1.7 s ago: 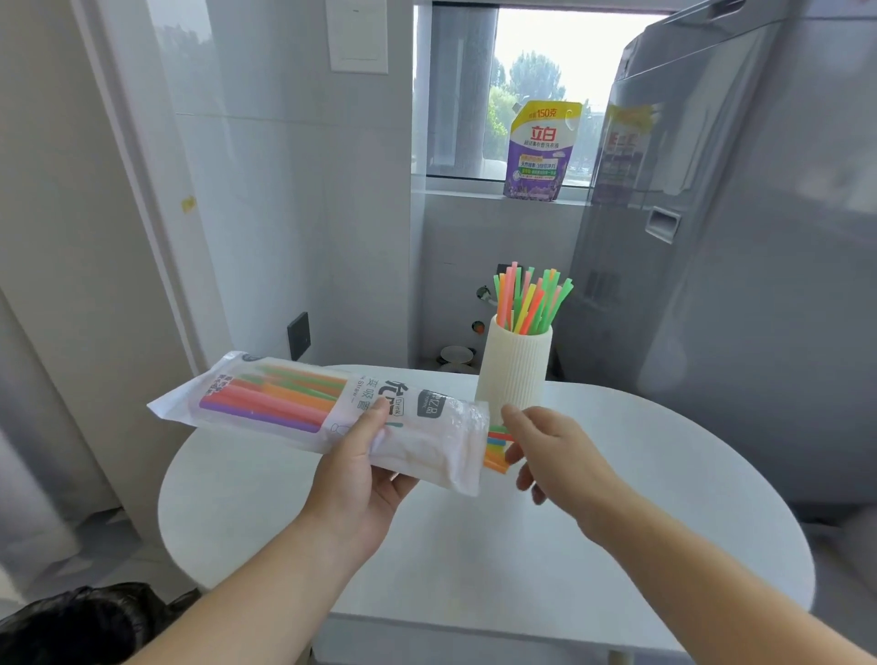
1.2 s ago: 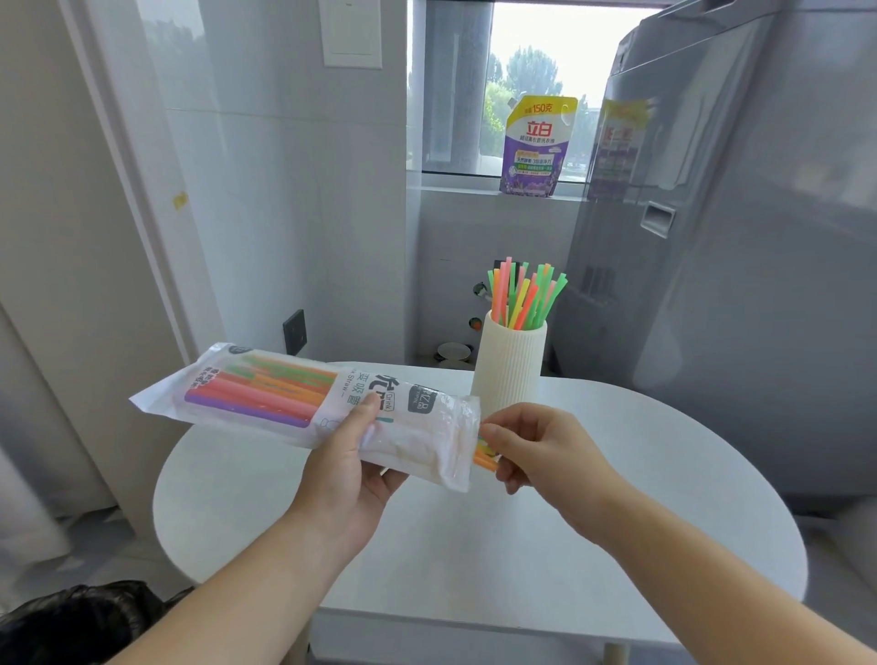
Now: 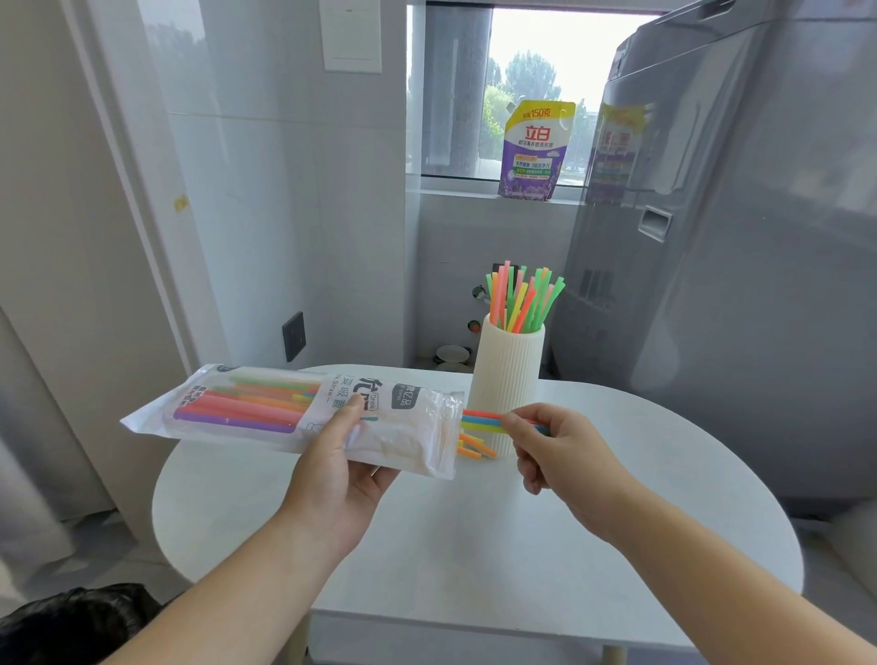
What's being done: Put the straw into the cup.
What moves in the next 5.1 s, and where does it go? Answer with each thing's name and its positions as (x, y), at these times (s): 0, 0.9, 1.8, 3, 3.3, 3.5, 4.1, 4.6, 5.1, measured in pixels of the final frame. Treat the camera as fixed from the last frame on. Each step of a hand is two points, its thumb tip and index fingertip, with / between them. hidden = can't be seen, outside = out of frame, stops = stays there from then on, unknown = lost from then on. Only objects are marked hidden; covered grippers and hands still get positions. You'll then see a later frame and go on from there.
bunch of red, blue, yellow and green straws: (404, 411) (419, 405) (621, 309) (627, 262) (582, 261) (547, 276) (517, 300) (507, 319) hidden
bunch of orange and yellow straws: hidden hidden (345, 409) (359, 415) (364, 416) stops
right hand: (503, 412)/(497, 422) (497, 392)/(484, 398) (680, 267)/(665, 291) (660, 204)/(658, 229) (590, 214)/(596, 244) (540, 229)/(559, 259) (505, 244)/(545, 180) (485, 275)/(497, 269) (515, 368)/(510, 406)

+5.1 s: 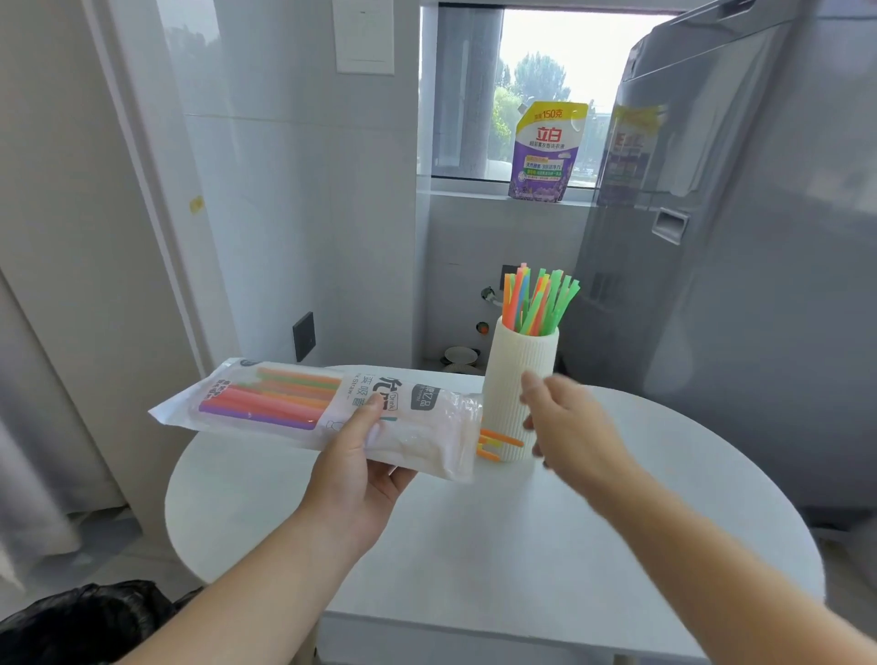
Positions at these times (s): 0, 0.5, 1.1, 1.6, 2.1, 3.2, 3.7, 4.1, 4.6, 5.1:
plastic straw package: (329, 413) (325, 405) (327, 404) (322, 399) (313, 396) (307, 399) (309, 405) (314, 408) (322, 411) (305, 412)
bunch of orange and yellow straws: (384, 418) (381, 418) (382, 417) (379, 414) (378, 413) (385, 412) (403, 407) (416, 410) (465, 401) (636, 318)
left hand: (389, 395)/(393, 384) (393, 393)/(390, 376) (396, 393)/(393, 376) (395, 389)/(388, 371) (389, 387)/(381, 370) (383, 387)/(381, 373) (384, 388)/(381, 375) (387, 387)/(386, 375) (393, 389)/(393, 379) (367, 386)/(372, 377)
right hand: (529, 372)/(524, 410) (502, 427)/(483, 438) (499, 420)/(485, 435) (499, 416)/(482, 432) (484, 428)/(480, 436) (506, 434)/(499, 435) (519, 402)/(500, 412) (483, 400)/(465, 414) (524, 381)/(509, 384) (669, 285)/(653, 307)

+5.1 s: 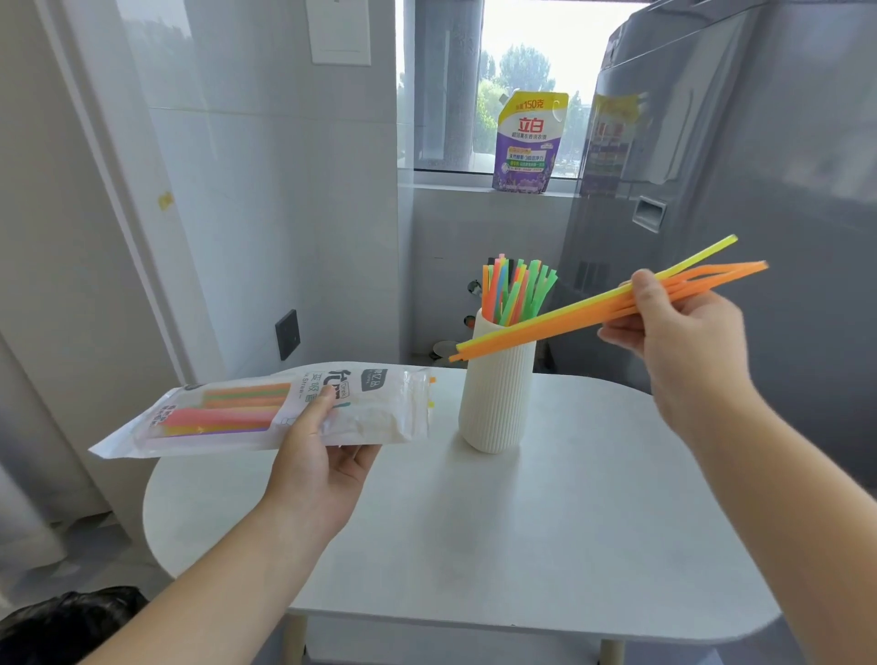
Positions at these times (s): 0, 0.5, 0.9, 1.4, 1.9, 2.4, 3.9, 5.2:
plastic straw package: (281, 410) (294, 412) (299, 411) (304, 411) (305, 409) (304, 408) (300, 410) (295, 410)
bunch of orange and yellow straws: (610, 306) (651, 251) (611, 248) (530, 274) (505, 304) (507, 323) stops
left hand: (344, 382)/(349, 373) (363, 388)/(367, 377) (367, 390)/(367, 378) (369, 389)/(372, 378) (370, 391)/(374, 379) (367, 389)/(373, 377) (373, 398)/(374, 386) (369, 393)/(365, 382)
right hand: (642, 272)/(627, 295) (671, 215)/(649, 243) (614, 217)/(604, 248) (512, 247)/(527, 269) (488, 234)/(507, 185) (530, 247)/(520, 240) (514, 403)/(505, 418) (488, 392)/(468, 410)

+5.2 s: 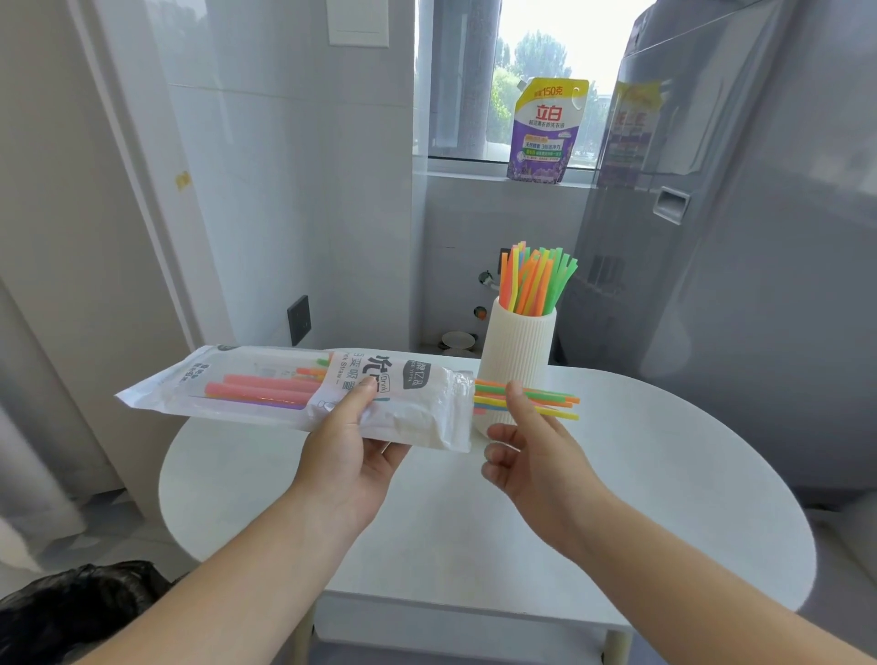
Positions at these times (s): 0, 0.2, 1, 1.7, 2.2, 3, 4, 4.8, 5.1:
plastic straw package: (312, 392) (321, 395) (324, 397) (323, 397) (315, 395) (298, 392) (351, 399) stops
bunch of green, orange, yellow, pink and blue straws: (440, 391) (453, 390) (471, 387) (496, 382) (507, 371) (646, 323) (712, 238) stops
bunch of mostly pink and purple straws: hidden hidden hidden hidden hidden (318, 401) (373, 407) stops
left hand: (386, 378)/(381, 367) (395, 381)/(393, 369) (393, 379)/(394, 367) (392, 378)/(391, 365) (382, 373)/(384, 362) (362, 369)/(364, 359) (418, 385)/(418, 375) stops
right hand: (507, 380)/(484, 398) (518, 366)/(497, 378) (530, 355)/(525, 364) (543, 353)/(529, 364) (553, 336)/(536, 349) (704, 275)/(682, 291) (774, 173)/(755, 194) (765, 177)/(753, 196) (765, 178)/(748, 198)

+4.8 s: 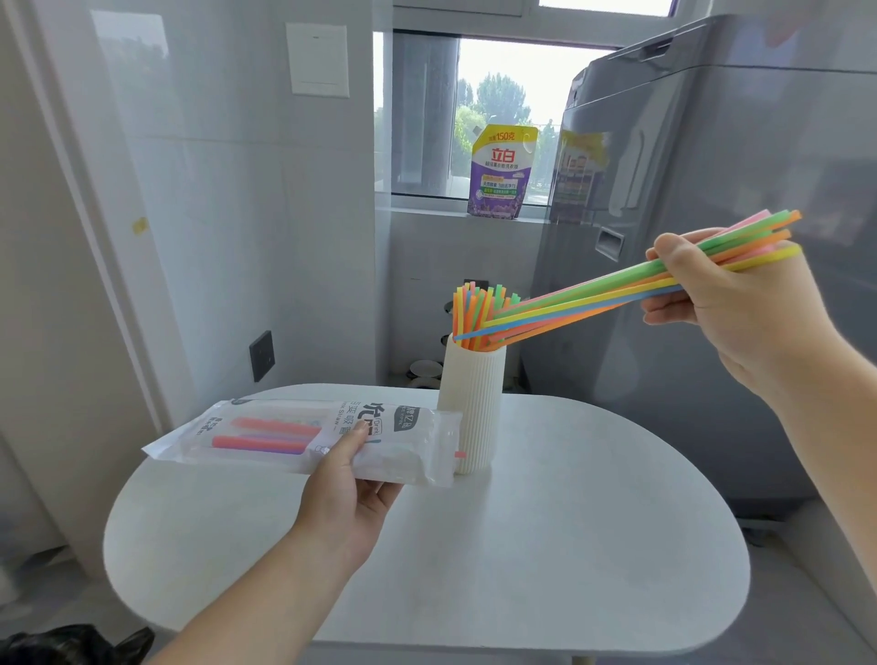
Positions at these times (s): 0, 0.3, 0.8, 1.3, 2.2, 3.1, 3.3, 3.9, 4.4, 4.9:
bunch of green, orange, yellow, pink and blue straws: (625, 285) (626, 287) (620, 296) (607, 286) (530, 271) (485, 317) (487, 318) (483, 326) (485, 340) (550, 242)
right hand: (663, 235)/(654, 250) (664, 234)/(655, 250) (656, 247)/(649, 260) (633, 235)/(627, 250) (533, 214)/(538, 226) (465, 291)/(488, 288) (471, 303)/(489, 288) (480, 314)/(491, 293) (493, 311)/(510, 275) (570, 202)/(590, 188)

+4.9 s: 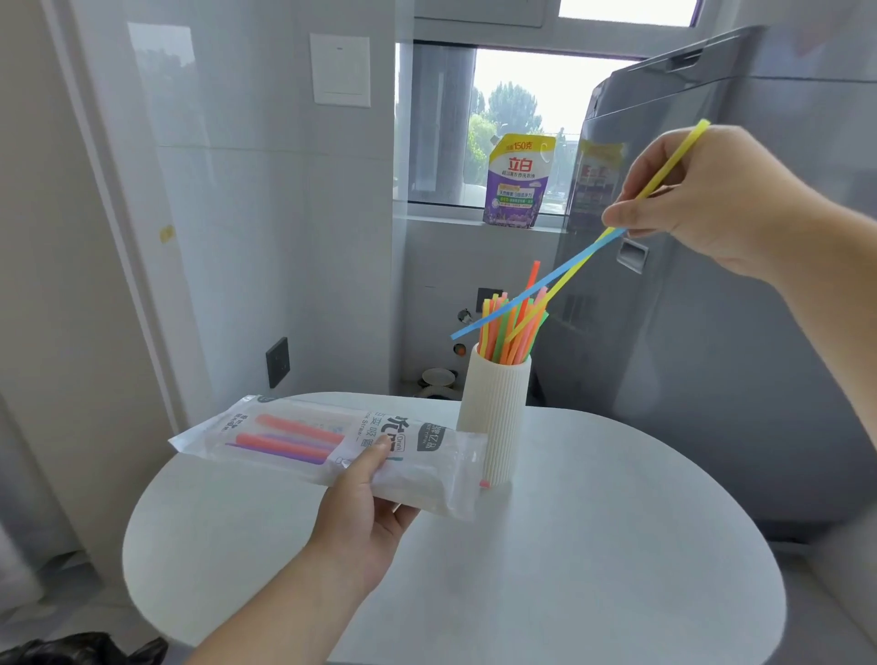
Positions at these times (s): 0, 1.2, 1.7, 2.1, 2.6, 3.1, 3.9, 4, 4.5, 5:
plastic straw package: (337, 450) (342, 449) (340, 450) (340, 449) (341, 449) (344, 451) (373, 402) (379, 400) (349, 392) (320, 443)
bunch of green, orange, yellow, pink and blue straws: (582, 256) (602, 272) (585, 267) (567, 274) (528, 308) (503, 358) hidden hidden hidden hidden
bunch of mostly pink and purple straws: (360, 457) (364, 456) (363, 457) (362, 457) (363, 457) (368, 458) (400, 447) (411, 462) (398, 464) (420, 454)
left hand: (400, 440)/(401, 428) (406, 441)/(404, 429) (403, 440)/(403, 427) (403, 440)/(405, 428) (403, 440)/(405, 428) (403, 441)/(407, 428) (443, 450)/(440, 421) (448, 459)/(445, 428) (423, 445)/(420, 418) (387, 434)/(389, 423)
right hand: (605, 216)/(626, 202) (630, 239)/(647, 228) (597, 226)/(616, 218) (568, 233)/(586, 225) (523, 278)/(548, 186) (488, 312)/(497, 280) (506, 478)/(457, 474) (512, 494)/(457, 484) (474, 495)/(458, 523) (508, 447)/(496, 452)

